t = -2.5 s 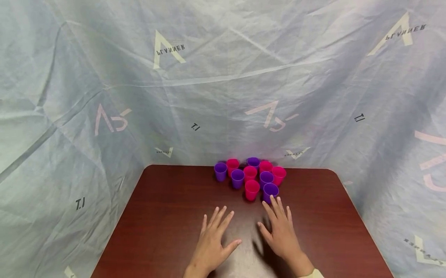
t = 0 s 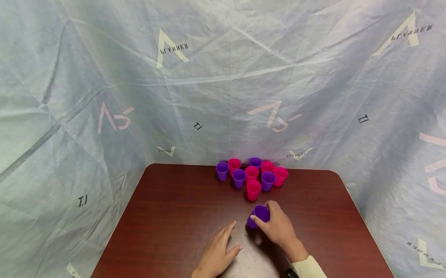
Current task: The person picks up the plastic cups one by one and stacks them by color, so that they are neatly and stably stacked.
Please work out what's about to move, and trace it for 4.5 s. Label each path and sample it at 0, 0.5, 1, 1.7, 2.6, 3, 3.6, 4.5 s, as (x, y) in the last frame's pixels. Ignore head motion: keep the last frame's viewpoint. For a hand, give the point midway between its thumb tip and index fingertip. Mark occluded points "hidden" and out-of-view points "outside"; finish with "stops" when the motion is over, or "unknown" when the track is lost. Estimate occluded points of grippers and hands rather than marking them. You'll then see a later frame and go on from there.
purple plastic cup: (259, 216) (244, 234) (237, 234) (233, 232) stops
right hand: (259, 214) (242, 233) (237, 233) (257, 209) (267, 185) (265, 182) (266, 185) (271, 186)

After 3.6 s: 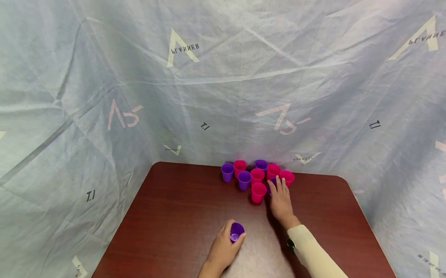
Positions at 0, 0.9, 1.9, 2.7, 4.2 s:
purple plastic cup: (272, 184) (277, 193) (258, 206) (239, 226) (234, 231)
right hand: (271, 188) (277, 189) (264, 201) (243, 219) (234, 224)

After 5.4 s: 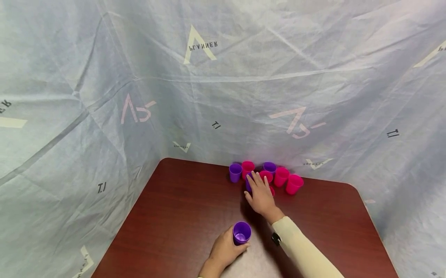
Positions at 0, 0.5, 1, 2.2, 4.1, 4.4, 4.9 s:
purple plastic cup: (249, 182) (249, 182) (246, 183) (242, 203) (241, 233) stops
right hand: (247, 184) (246, 184) (247, 187) (243, 189) (237, 236) (236, 235) (235, 232)

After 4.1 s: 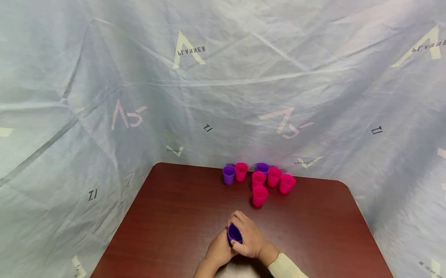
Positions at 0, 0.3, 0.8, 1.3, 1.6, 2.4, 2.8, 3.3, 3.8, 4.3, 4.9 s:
purple plastic cup: (262, 168) (262, 168) (262, 168) (262, 168) (262, 168) (262, 168) (256, 165) (257, 164) (258, 163) (261, 159) (266, 163)
right hand: (231, 237) (230, 236) (229, 233) (236, 204) (245, 185) (257, 167) (257, 163) (257, 167) (257, 163) (265, 153) (276, 154)

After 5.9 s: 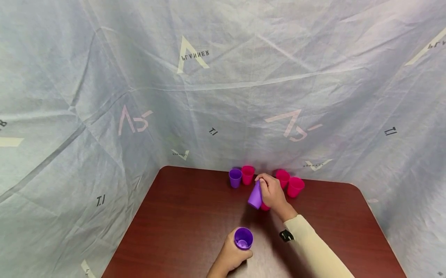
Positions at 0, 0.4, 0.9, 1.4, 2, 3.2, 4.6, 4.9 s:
purple plastic cup: (256, 196) (254, 212) (247, 225) (244, 233) (244, 234) stops
right hand: (259, 181) (254, 195) (248, 207) (244, 217) (240, 227) (238, 233) (233, 184) (231, 181)

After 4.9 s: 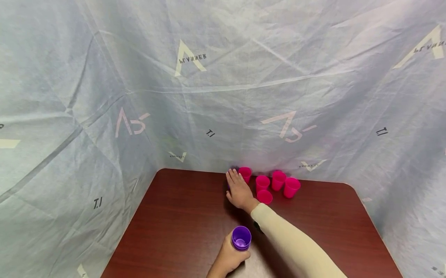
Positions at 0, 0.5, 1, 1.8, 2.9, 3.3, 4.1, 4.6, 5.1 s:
purple plastic cup: (232, 178) (232, 177) (229, 183) (229, 190) (244, 218) (245, 226) (241, 237) (242, 234) (228, 231)
left hand: (249, 242) (248, 242) (249, 242) (249, 243) (248, 245) (249, 245) (250, 239) (247, 239) (232, 239)
right hand: (228, 182) (229, 184) (231, 182) (231, 190) (245, 202) (244, 211) (236, 239) (236, 234) (260, 205)

